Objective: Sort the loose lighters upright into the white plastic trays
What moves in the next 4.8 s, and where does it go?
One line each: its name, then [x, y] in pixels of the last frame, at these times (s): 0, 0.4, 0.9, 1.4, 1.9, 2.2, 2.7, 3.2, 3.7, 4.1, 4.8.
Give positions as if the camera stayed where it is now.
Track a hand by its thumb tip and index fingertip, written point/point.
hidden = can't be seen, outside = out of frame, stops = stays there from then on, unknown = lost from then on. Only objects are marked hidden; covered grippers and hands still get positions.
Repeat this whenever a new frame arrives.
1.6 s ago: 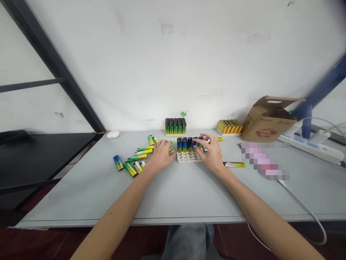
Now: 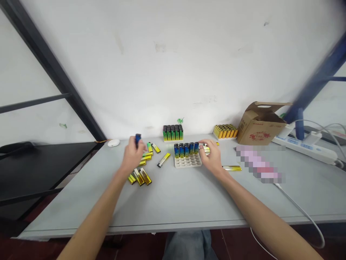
blue and yellow lighter: [138, 141] [191, 162] [188, 161] [202, 146] [205, 149] [203, 150] [202, 151] [203, 148] [194, 147] [194, 149] [192, 150]
left hand: [142, 141]/[141, 143] [194, 162]/[193, 164] [192, 159]/[195, 170] [189, 157]/[196, 170] [189, 158]/[195, 169] [190, 158]/[195, 169] [187, 156]/[192, 167] [161, 144]/[166, 149] [170, 152]/[170, 153] [170, 154]/[170, 154] [170, 156]/[171, 155]
right hand: [201, 146]/[199, 143] [196, 151]/[189, 151] [191, 152]/[189, 161] [206, 137]/[201, 145] [203, 141]/[206, 153] [201, 145]/[203, 153] [199, 146]/[201, 154] [203, 140]/[201, 142] [196, 147]/[194, 145] [196, 151]/[193, 145] [208, 145]/[202, 139]

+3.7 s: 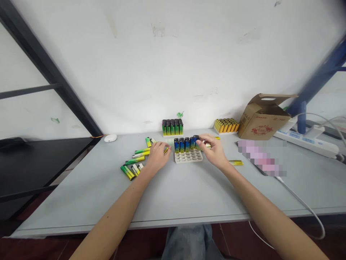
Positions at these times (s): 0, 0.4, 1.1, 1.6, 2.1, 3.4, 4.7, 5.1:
silver and yellow lighter: [208, 144] [208, 144] [208, 144] [208, 144] [208, 144] [199, 148] [164, 147] [167, 149]
left hand: [169, 147]/[170, 148] [169, 149]/[169, 149] [170, 151]/[170, 150] [171, 151]/[170, 149] [171, 150]/[170, 146] [192, 162]/[192, 155] [163, 136]/[166, 150] [166, 139]/[168, 150]
right hand: [197, 141]/[195, 140] [196, 145]/[194, 140] [209, 139]/[203, 133] [208, 144]/[205, 141] [207, 145]/[207, 144] [203, 144]/[200, 141] [220, 130]/[215, 132] [219, 131]/[213, 133]

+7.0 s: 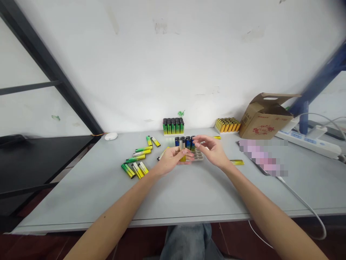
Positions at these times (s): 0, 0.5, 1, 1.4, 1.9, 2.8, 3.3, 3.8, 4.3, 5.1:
silver and yellow lighter: [182, 151] [187, 154] [203, 140] [199, 144] stops
silver and yellow lighter: hidden hidden hidden hidden [167, 150] [183, 148] [177, 150] [174, 149] [176, 151] [177, 154]
left hand: [188, 149]/[189, 153] [193, 155]/[194, 157] [179, 144]/[181, 150] [161, 139]/[163, 141] [168, 152]/[168, 154] [187, 151]/[180, 148] [180, 143]/[185, 149] [172, 138]/[182, 146] [176, 144]/[178, 151] [177, 147]/[178, 152]
right hand: [196, 144]/[193, 140] [189, 151]/[188, 145] [205, 136]/[206, 132] [202, 142]/[201, 139] [206, 138]/[203, 137] [191, 151]/[190, 149] [199, 140]/[195, 144] [205, 135]/[202, 139] stops

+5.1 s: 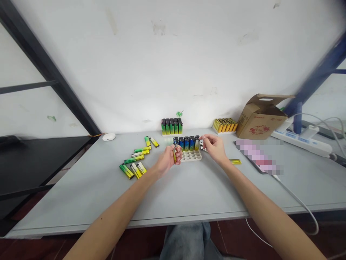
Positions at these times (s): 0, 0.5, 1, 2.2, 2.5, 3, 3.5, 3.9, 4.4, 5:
silver and yellow lighter: [175, 154] [176, 154] [179, 153] [198, 144] stops
silver and yellow lighter: hidden hidden hidden hidden hidden [206, 145] [207, 145] [206, 141] [189, 151] [178, 154]
left hand: [176, 147]/[177, 153] [176, 147]/[178, 153] [179, 144]/[181, 150] [183, 147]/[184, 149] [163, 137]/[165, 140] [159, 139]/[161, 139] [172, 144]/[173, 145] [191, 156]/[192, 154] [194, 159]/[192, 156] [182, 143]/[181, 155]
right hand: [202, 137]/[199, 141] [202, 136]/[199, 140] [201, 137]/[197, 139] [201, 140]/[202, 136] [200, 146]/[197, 143] [206, 138]/[203, 138] [206, 143]/[206, 143] [206, 136]/[206, 133] [191, 151]/[193, 148] [211, 131]/[202, 142]

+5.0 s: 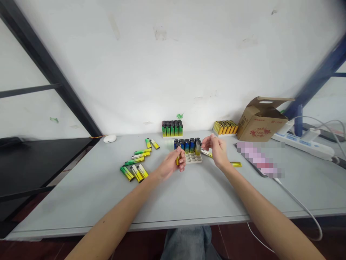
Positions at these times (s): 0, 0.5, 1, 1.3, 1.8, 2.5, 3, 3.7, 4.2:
silver and yellow lighter: [178, 156] [173, 155] [173, 156] [175, 157] [175, 157] [177, 159] [182, 160] [188, 153] [194, 147]
left hand: [182, 146]/[182, 157] [174, 146]/[175, 158] [174, 145]/[175, 159] [177, 149]/[177, 159] [175, 146]/[176, 159] [176, 148]/[178, 158] [182, 148]/[187, 156] [193, 159]/[192, 158] [163, 145]/[165, 142]
right hand: [212, 133]/[203, 144] [212, 133]/[202, 144] [212, 133]/[202, 144] [211, 133]/[202, 144] [211, 133]/[202, 144] [213, 132]/[204, 144] [207, 138]/[200, 148] [193, 150]/[191, 146] [198, 146]/[196, 143]

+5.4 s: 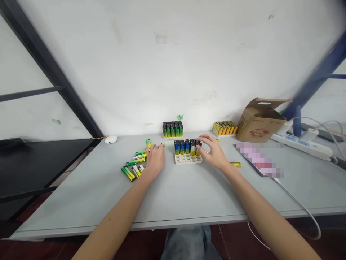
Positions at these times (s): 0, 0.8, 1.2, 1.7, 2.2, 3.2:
silver and yellow lighter: hidden [165, 146] [164, 146] [168, 152] [173, 155] [172, 154]
left hand: [161, 152]/[164, 148] [164, 149]/[165, 144] [167, 141]/[168, 145] [168, 143]/[169, 157] [170, 140]/[176, 156] [172, 146]/[173, 158]
right hand: [199, 146]/[196, 141] [203, 141]/[199, 138] [206, 140]/[199, 138] [205, 141]/[198, 139] stops

